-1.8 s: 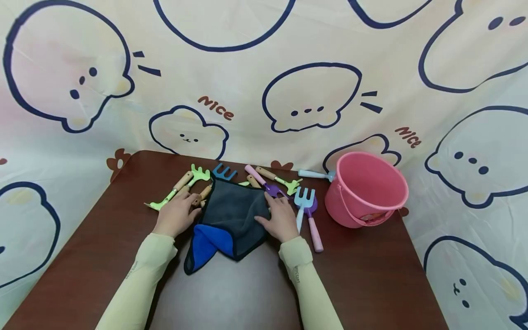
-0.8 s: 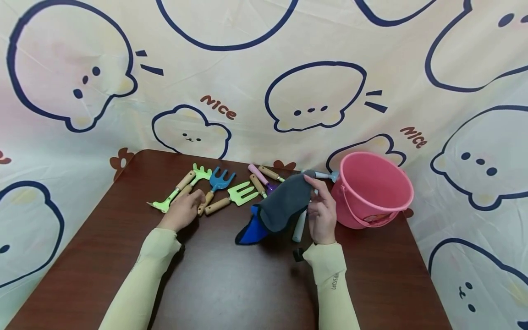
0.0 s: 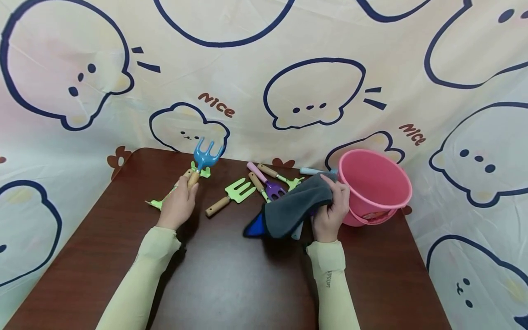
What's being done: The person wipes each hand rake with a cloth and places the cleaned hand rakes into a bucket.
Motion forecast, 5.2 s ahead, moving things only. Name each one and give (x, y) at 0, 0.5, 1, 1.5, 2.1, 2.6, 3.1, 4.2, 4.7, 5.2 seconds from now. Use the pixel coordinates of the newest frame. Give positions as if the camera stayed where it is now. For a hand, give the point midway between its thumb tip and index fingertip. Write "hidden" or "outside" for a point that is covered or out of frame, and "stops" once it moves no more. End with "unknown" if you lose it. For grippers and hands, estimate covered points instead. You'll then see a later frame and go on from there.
grey and blue cloth: (292, 208) (282, 207) (262, 218) (264, 217) (270, 216) (284, 217) hidden (269, 218) (280, 213) (284, 216)
blue hand rake with wooden handle: (200, 168) (247, 181) (260, 194) (261, 193) (261, 195) (263, 199) (253, 188) (264, 197) (268, 205) (266, 206)
left hand: (190, 186) (233, 199) (246, 212) (246, 211) (245, 211) (244, 215) (238, 207) (249, 218) stops
right hand: (318, 182) (296, 181) (263, 192) (267, 193) (283, 188) (293, 181) unknown

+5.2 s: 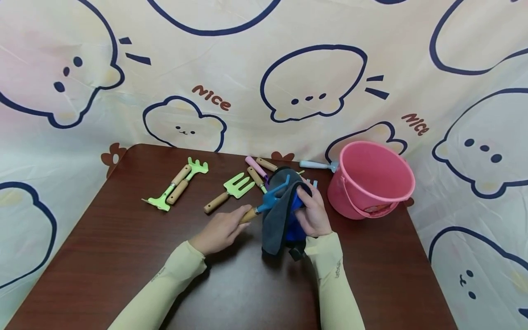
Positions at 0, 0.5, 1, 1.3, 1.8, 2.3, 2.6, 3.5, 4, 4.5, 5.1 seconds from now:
grey and blue cloth: (284, 213) (290, 204) (284, 202) (263, 212) (267, 217) (270, 219) (272, 219) (299, 199) (266, 214) (266, 218) (267, 229)
blue hand rake with wooden handle: (265, 204) (257, 195) (243, 182) (256, 191) (258, 196) (258, 197) (258, 196) (244, 185) (259, 192) (262, 190) (261, 206)
left hand: (246, 218) (241, 210) (232, 198) (238, 205) (241, 205) (241, 204) (239, 204) (232, 198) (250, 214) (253, 220) (244, 205)
right hand: (290, 178) (316, 169) (294, 172) (262, 183) (263, 193) (271, 195) (276, 190) (313, 171) (266, 181) (262, 189) (258, 204)

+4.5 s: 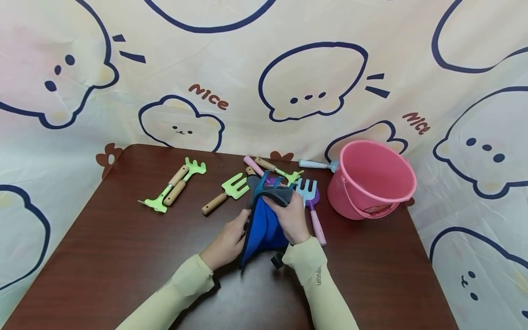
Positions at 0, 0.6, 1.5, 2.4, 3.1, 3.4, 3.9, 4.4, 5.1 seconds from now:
grey and blue cloth: (265, 220) (266, 231) (253, 232) (252, 233) (261, 230) (263, 228) (272, 219) (289, 227) (309, 229)
blue hand rake with wooden handle: (261, 191) (259, 208) (250, 197) (236, 188) (212, 174) (225, 176) (221, 169) stops
left hand: (251, 221) (242, 207) (231, 191) (207, 179) (180, 167) (192, 169) stops
right hand: (260, 190) (256, 205) (248, 197) (242, 207) (262, 201) (267, 198) (288, 192) (313, 214) (339, 216)

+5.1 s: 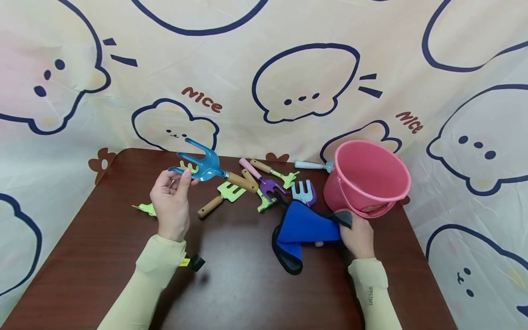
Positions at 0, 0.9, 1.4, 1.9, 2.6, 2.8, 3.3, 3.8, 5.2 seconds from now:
grey and blue cloth: (305, 230) (310, 233) (310, 233) (310, 233) (310, 233) (310, 233) (310, 233) (310, 234) (308, 218)
blue hand rake with wooden handle: (216, 171) (219, 171) (247, 156) (317, 162) (345, 178) (345, 178) (345, 178) (345, 178) hidden
green hand fork with wooden handle: (225, 194) (225, 194) (225, 194) (225, 194) (225, 194) (225, 194) (225, 194) (224, 196) (233, 170)
pink plastic bucket: (366, 179) (353, 176) (347, 176) stops
left hand: (183, 170) (184, 170) (220, 159) (300, 161) (291, 165) (276, 163) (222, 182) (203, 206) (225, 185)
right hand: (335, 216) (351, 211) (345, 210) (345, 210) (344, 210) (344, 210) (344, 210) (343, 212) (330, 180)

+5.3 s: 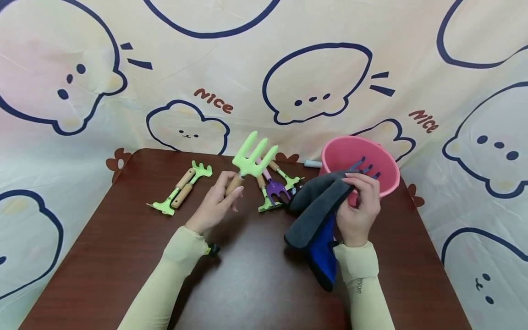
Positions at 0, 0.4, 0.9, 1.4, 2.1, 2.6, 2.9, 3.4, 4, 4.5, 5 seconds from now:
grey and blue cloth: (318, 220) (296, 214) (287, 234) (286, 233) (294, 228) (313, 207) (288, 228) (289, 233) (293, 230) (318, 210) (292, 217)
green hand fork with wooden handle: (245, 169) (268, 182) (275, 186) (276, 188) (278, 192) (269, 186) (276, 189) (282, 192) (283, 193) (276, 195) (270, 188)
left hand: (238, 185) (257, 197) (262, 203) (264, 204) (264, 208) (258, 203) (264, 207) (267, 212) (269, 213) (261, 206) (254, 197)
right hand: (338, 181) (301, 181) (276, 189) (281, 189) (298, 184) (339, 172) (292, 179) (285, 184) (298, 178) (341, 169) (302, 175)

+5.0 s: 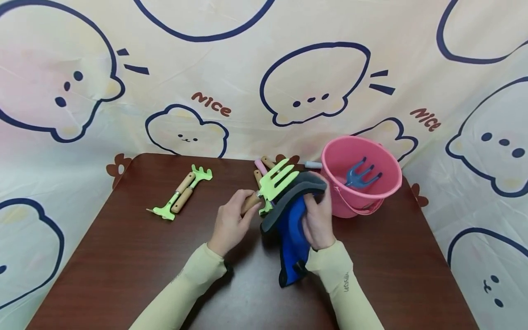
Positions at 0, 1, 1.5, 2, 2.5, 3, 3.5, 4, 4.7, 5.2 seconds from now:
grey and blue cloth: (292, 220) (288, 229) (296, 223) (289, 220) (285, 234) (286, 241) (288, 230) (287, 230) (281, 248) (284, 250)
green hand fork with wooden handle: (267, 192) (271, 190) (266, 190) (265, 186) (272, 192) (265, 208) (259, 197) (258, 195) (269, 204) (244, 186)
left hand: (253, 200) (254, 202) (248, 199) (252, 197) (262, 206) (253, 208) (244, 198) (243, 196) (254, 206) (224, 183)
right hand: (301, 177) (285, 189) (311, 177) (300, 179) (274, 192) (267, 204) (289, 181) (275, 187) (252, 216) (258, 215)

